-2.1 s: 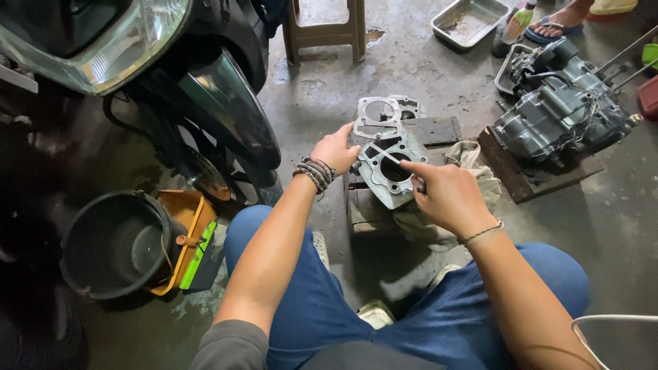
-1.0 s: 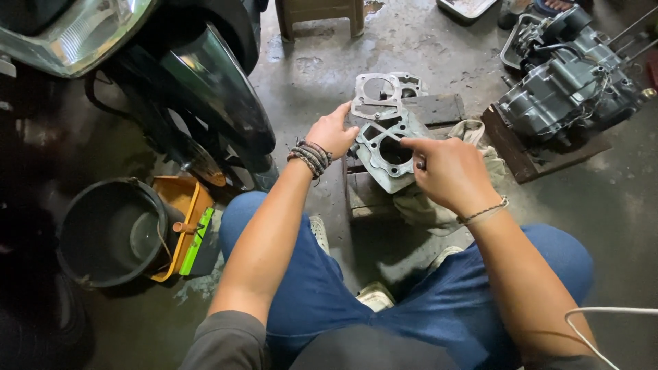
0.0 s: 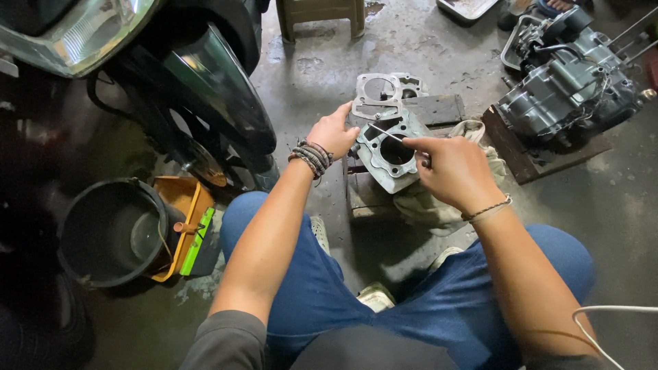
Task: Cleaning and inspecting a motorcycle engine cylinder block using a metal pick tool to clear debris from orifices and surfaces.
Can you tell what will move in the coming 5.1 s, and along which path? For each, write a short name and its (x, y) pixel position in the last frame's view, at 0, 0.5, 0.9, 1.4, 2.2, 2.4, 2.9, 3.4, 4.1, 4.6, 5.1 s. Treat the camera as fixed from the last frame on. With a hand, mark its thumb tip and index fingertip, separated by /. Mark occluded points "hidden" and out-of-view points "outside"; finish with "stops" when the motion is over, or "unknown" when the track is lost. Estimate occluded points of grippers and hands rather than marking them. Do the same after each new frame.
metal pick/scraper tool: (399, 141) (400, 140) (402, 137) (401, 140) (397, 150) (397, 153) (400, 158) (404, 149) (405, 156) (403, 153) (413, 151)
thin cylinder gasket: (378, 96) (378, 95) (377, 94) (378, 93) (377, 101) (376, 98) (373, 100) (373, 102) (370, 103) (368, 103) (367, 108)
right hand: (423, 158)/(408, 147) (424, 160)/(408, 146) (427, 158)/(412, 143) (425, 158)/(409, 145) (421, 164)/(403, 153) (424, 167)/(407, 157) (430, 171)/(410, 162) (428, 165)/(412, 152) (428, 167)/(411, 157) (426, 166)/(408, 157) (437, 162)/(422, 152)

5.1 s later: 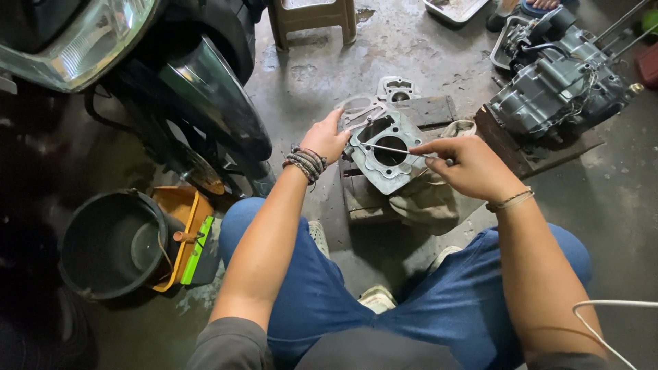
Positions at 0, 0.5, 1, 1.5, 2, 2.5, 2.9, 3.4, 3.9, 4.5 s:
metal pick/scraper tool: (406, 152) (436, 138) (440, 156) (431, 153) (429, 155) (441, 130) (456, 129) (454, 133) (414, 136) (397, 144)
thin cylinder gasket: (360, 112) (358, 116) (358, 115) (355, 112) (355, 111) (361, 93) (369, 87) (345, 93) (335, 116) (337, 118)
left hand: (347, 133)/(342, 110) (354, 139)/(341, 111) (363, 151)/(344, 108) (362, 152)/(344, 108) (363, 151)/(345, 108) (359, 128)/(349, 103) (344, 118)/(336, 76) (341, 126)/(336, 116) (342, 130)/(342, 135) (343, 133)/(343, 144)
right hand: (430, 163)/(415, 153) (457, 153)/(445, 141) (464, 175)/(447, 163) (448, 172)/(436, 157) (441, 171)/(428, 151) (458, 160)/(442, 133) (470, 154)/(459, 127) (467, 154)/(458, 127) (431, 165)/(416, 138) (416, 169)/(399, 146)

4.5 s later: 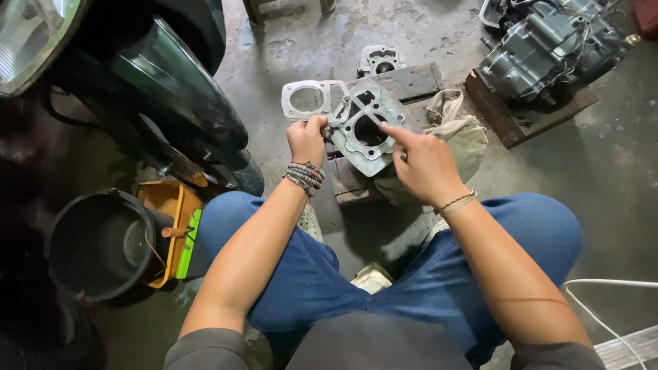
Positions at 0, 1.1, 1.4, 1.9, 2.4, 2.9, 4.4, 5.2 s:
metal pick/scraper tool: (379, 124) (387, 122) (379, 129) (397, 119) (390, 121) (393, 119) (377, 125) (376, 123)
thin cylinder gasket: (316, 101) (319, 100) (318, 95) (320, 95) (324, 94) (329, 101) (333, 96) (334, 94)
left hand: (323, 117)/(325, 128) (318, 110)/(321, 117) (315, 105)/(317, 113) (314, 108)/(318, 114) (314, 107)/(314, 114) (308, 94)/(297, 91) (336, 98)/(324, 81) (332, 95)/(320, 77)
right hand: (401, 149)/(382, 126) (410, 153)/(391, 125) (405, 157)/(385, 132) (419, 143)/(400, 121) (409, 149)/(392, 123) (410, 149)/(395, 121) (397, 156)/(382, 128) (395, 155)/(381, 127)

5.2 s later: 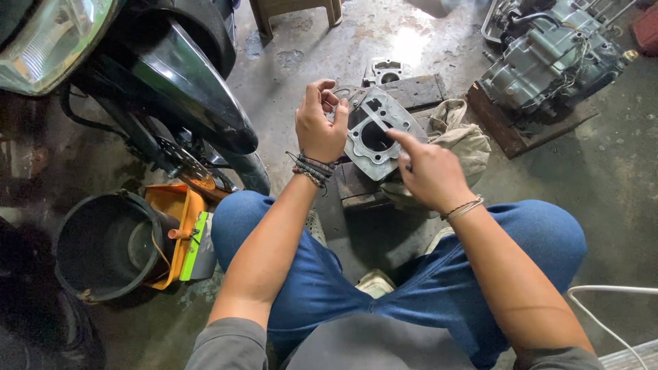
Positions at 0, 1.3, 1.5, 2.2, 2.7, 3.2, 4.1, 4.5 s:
metal pick/scraper tool: (385, 128) (447, 168) (445, 176) (455, 169) (425, 183) (365, 102) (351, 158) (360, 168)
thin cylinder gasket: (347, 100) (347, 101) (345, 101) (339, 98) (332, 104) stops
beige cloth rag: (448, 152) (448, 152) (448, 152) (448, 152) (448, 152) (438, 168) (425, 156) (421, 161)
left hand: (344, 100)/(333, 83) (358, 106)/(348, 85) (366, 111)/(359, 89) (373, 121)/(369, 99) (406, 154)/(422, 139) (339, 102)/(345, 95) (347, 124)/(344, 124) (356, 140)/(354, 127)
right hand: (403, 160)/(389, 132) (465, 197)/(451, 173) (466, 201)/(450, 182) (468, 193)/(456, 170) (422, 189)/(415, 167) (447, 152)/(450, 138) (379, 108)/(384, 96) (400, 126)/(407, 118)

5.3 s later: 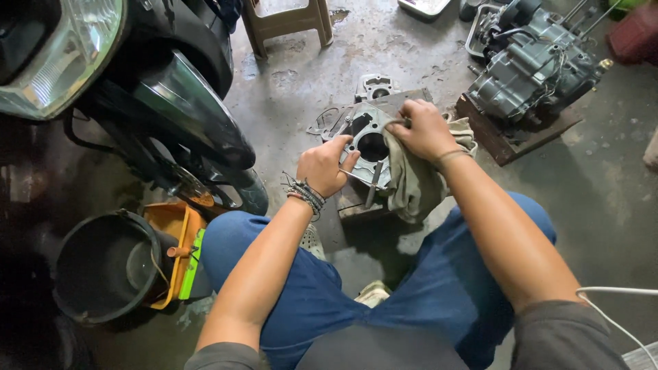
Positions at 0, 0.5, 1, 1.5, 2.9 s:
metal pick/scraper tool: (362, 179) (360, 167) (358, 156) stops
right hand: (391, 129)/(400, 121) (396, 136)/(406, 128) (387, 128)/(396, 119) (397, 143)/(403, 134) (388, 152)/(392, 144)

